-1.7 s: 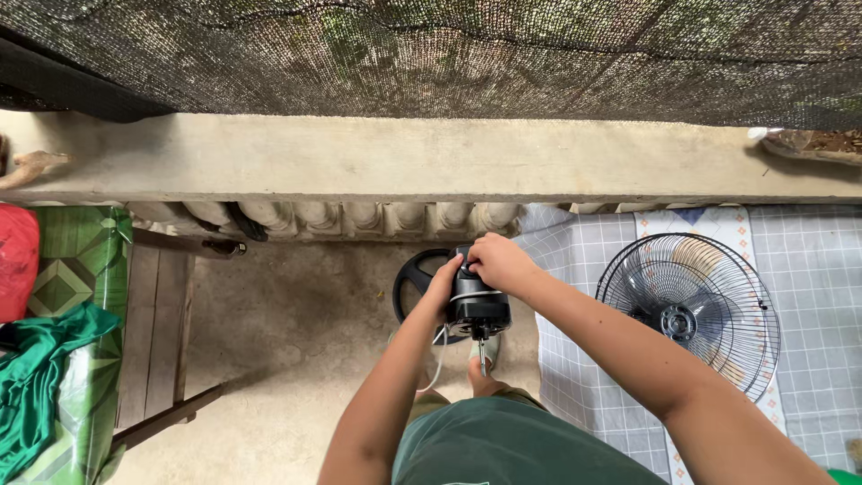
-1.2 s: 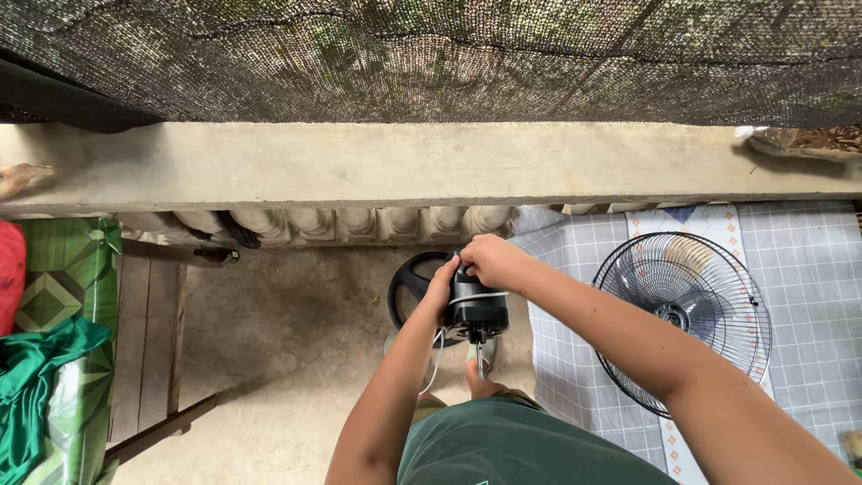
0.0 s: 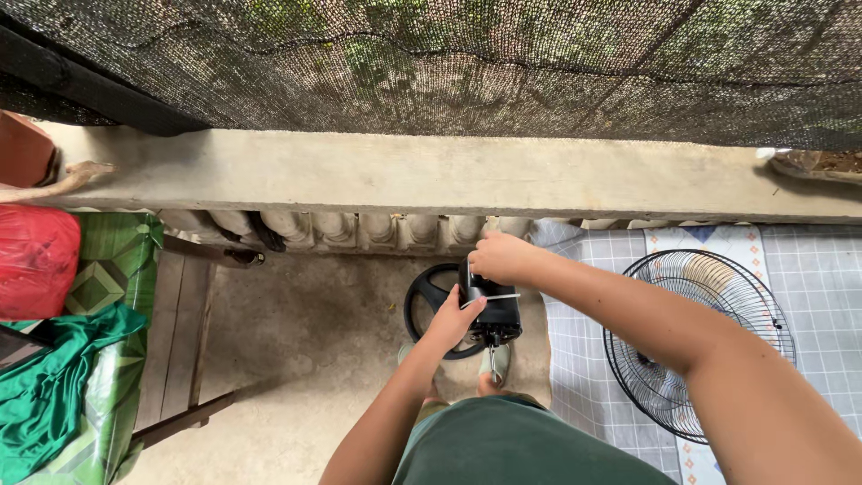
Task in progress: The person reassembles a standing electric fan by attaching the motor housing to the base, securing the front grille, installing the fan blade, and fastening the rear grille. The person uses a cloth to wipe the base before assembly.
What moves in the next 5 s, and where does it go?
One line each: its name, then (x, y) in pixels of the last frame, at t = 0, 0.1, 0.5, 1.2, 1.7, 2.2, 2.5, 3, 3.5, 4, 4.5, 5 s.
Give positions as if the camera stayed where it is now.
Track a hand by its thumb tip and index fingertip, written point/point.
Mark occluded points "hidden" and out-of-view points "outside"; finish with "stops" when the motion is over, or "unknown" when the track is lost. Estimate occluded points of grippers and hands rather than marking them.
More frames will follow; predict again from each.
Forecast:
black fan stand with motor: (492, 303) (491, 301) (492, 303) (490, 299) (493, 302) (492, 305) (492, 304) (482, 287) (481, 300) (481, 296) (495, 305) (477, 295)
left hand: (482, 300)/(457, 284) (483, 298)/(458, 282) (482, 298)/(462, 283) (481, 299)/(459, 271) (480, 299)/(460, 272) (481, 301)/(465, 268) (481, 301)/(468, 272) (461, 266)/(456, 253) (470, 267)/(462, 257) (475, 263)/(458, 251) (541, 324)/(546, 281) (603, 358)/(602, 350)
right hand: (487, 275)/(488, 273) (487, 274)/(489, 273) (486, 276)/(490, 273) (479, 272)/(492, 268) (484, 282)/(489, 273) (484, 279)/(492, 275) (484, 280)/(487, 278) (496, 264)/(517, 239) (486, 282)/(501, 260) (485, 271)/(505, 255) (613, 350)/(605, 340) (627, 403)/(618, 363)

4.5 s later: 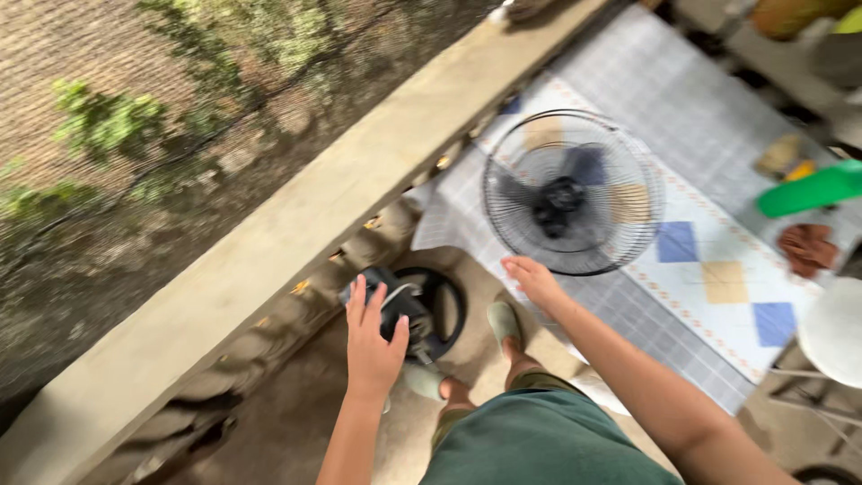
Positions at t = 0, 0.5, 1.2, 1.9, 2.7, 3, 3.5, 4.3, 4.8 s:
black fan stand with motor: (395, 310) (378, 320) stops
rear wire grille with open hub: (568, 193) (568, 193) (572, 187) (539, 140) (477, 368) (455, 386) (422, 393) (403, 364) (400, 359)
left hand: (405, 315)/(379, 281) (504, 277)/(503, 268) (520, 252)/(505, 253) (480, 249)/(445, 225) outside/(323, 455) outside (322, 475)/(317, 458) (304, 433)/(301, 421) (306, 429)/(298, 418)
right hand: (509, 262)/(502, 257) (527, 306)/(504, 278) (643, 251)/(651, 228) (652, 194)/(652, 170) (537, 200)/(528, 157) (507, 250)/(492, 259) (486, 288)/(475, 290) (468, 270)/(458, 274) (463, 268)/(454, 270)

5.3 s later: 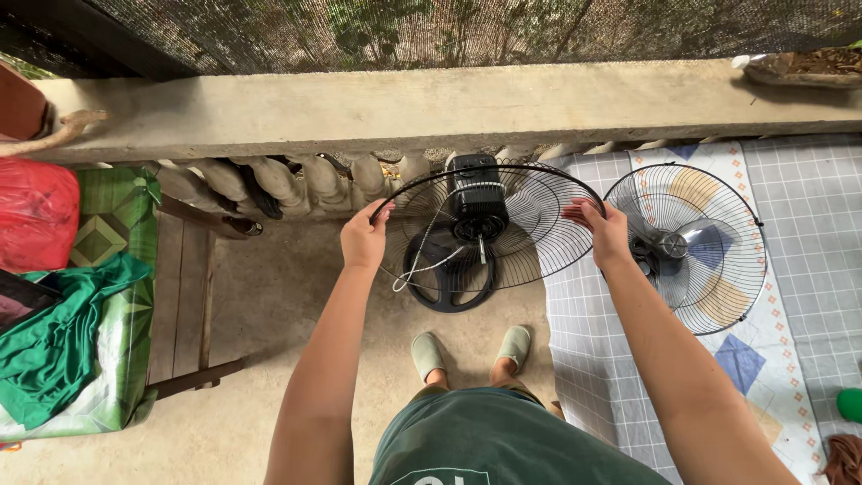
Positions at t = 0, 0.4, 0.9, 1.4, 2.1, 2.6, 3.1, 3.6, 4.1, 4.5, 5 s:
black ring lock nut: (640, 249) (640, 249) (640, 249) (634, 250) (613, 267) (503, 303) (481, 266) (480, 245) (483, 242) stops
left hand: (386, 211)/(386, 201) (410, 238)/(390, 226) (504, 255)/(496, 224) (501, 259)/(486, 224) (495, 250)/(489, 224) (458, 231)/(477, 227) (450, 234)/(473, 231) stops
right hand: (585, 205)/(574, 201) (585, 209)/(578, 205) (589, 241)/(604, 208) (637, 271)/(630, 259) (634, 261)/(626, 266) (524, 284)/(502, 279) (495, 258)/(495, 262) (479, 236)/(494, 240) (475, 234)/(491, 238) (499, 235)/(490, 240) (506, 247)/(504, 233)

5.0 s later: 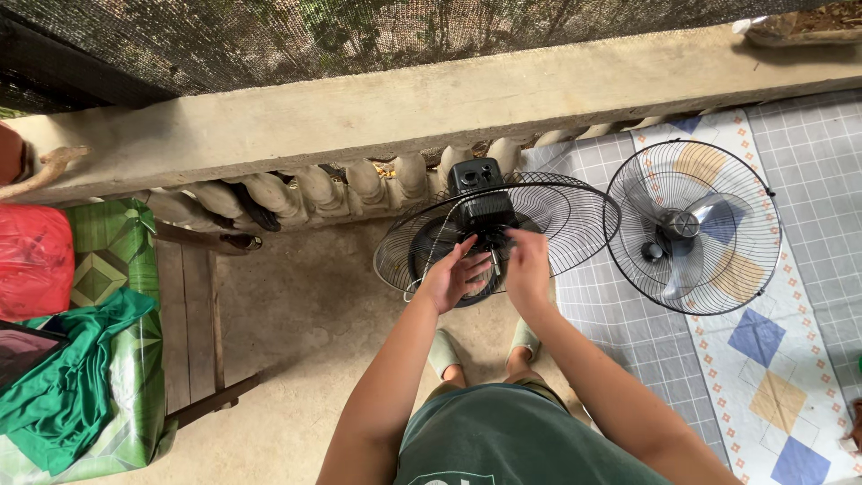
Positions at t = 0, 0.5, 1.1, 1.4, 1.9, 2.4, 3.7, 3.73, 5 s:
right hand: (518, 249)/(514, 234) (504, 254)/(514, 239) (487, 243)/(499, 242) (484, 249)/(503, 245) (476, 245)/(502, 238) (471, 246)/(494, 235) (521, 250)/(519, 238) (520, 256)/(518, 239) (512, 252)/(516, 253)

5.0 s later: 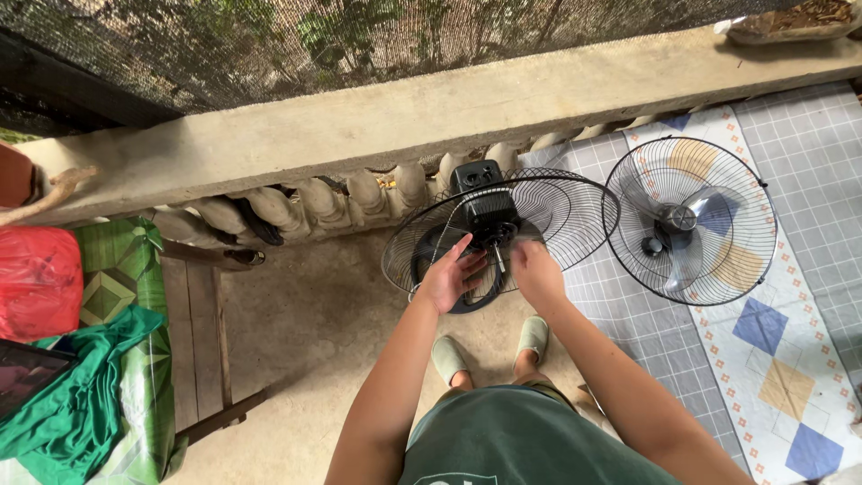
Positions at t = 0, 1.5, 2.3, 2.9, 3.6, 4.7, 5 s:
left hand: (455, 246)/(471, 236) (386, 255)/(387, 247) (396, 239)/(398, 224) (396, 241)/(398, 226) (405, 248)/(407, 231) (644, 316)/(653, 305) (680, 253)/(703, 262)
right hand: (515, 252)/(519, 253) (496, 250)/(481, 259) (502, 233)/(491, 255) (500, 235)/(494, 256) (494, 237)/(510, 251) (643, 280)/(600, 266) (695, 277)/(667, 267)

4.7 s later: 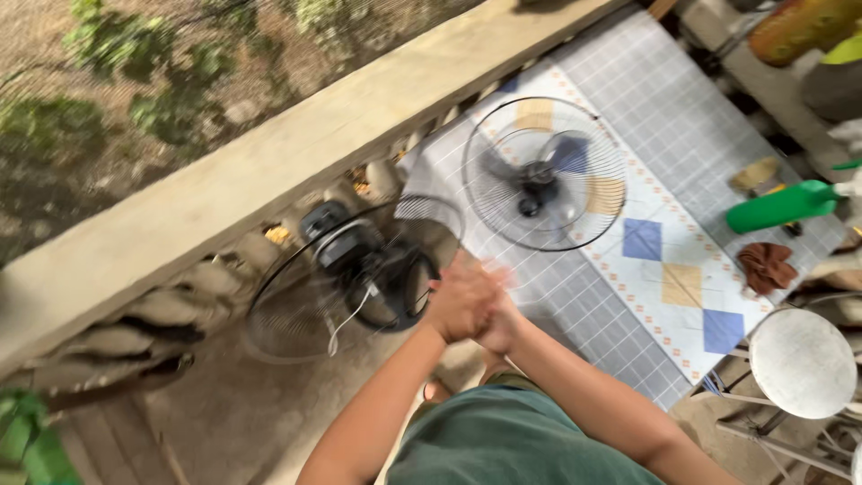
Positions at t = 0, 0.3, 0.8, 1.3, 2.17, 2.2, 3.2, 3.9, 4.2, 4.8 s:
translucent three-wing fan blade: (539, 175) (539, 175) (529, 174) (540, 154) (402, 302) (398, 309) (398, 327) (440, 334) (459, 328) (448, 311)
left hand: (495, 302)/(501, 287) (509, 228)/(535, 227) (493, 227)/(493, 223) (507, 205)/(501, 193) (409, 322)/(388, 309) (402, 328)/(383, 317) (405, 368)/(388, 345) (366, 291)/(376, 292) stops
right hand: (480, 271)/(443, 269) (539, 240)/(516, 238) (555, 203)/(561, 188) (580, 190)/(575, 183) (471, 266)/(458, 267) (464, 271)/(451, 271) (397, 352)/(400, 320) (444, 352)/(441, 329) (464, 347)/(466, 328) (452, 325)/(447, 298)

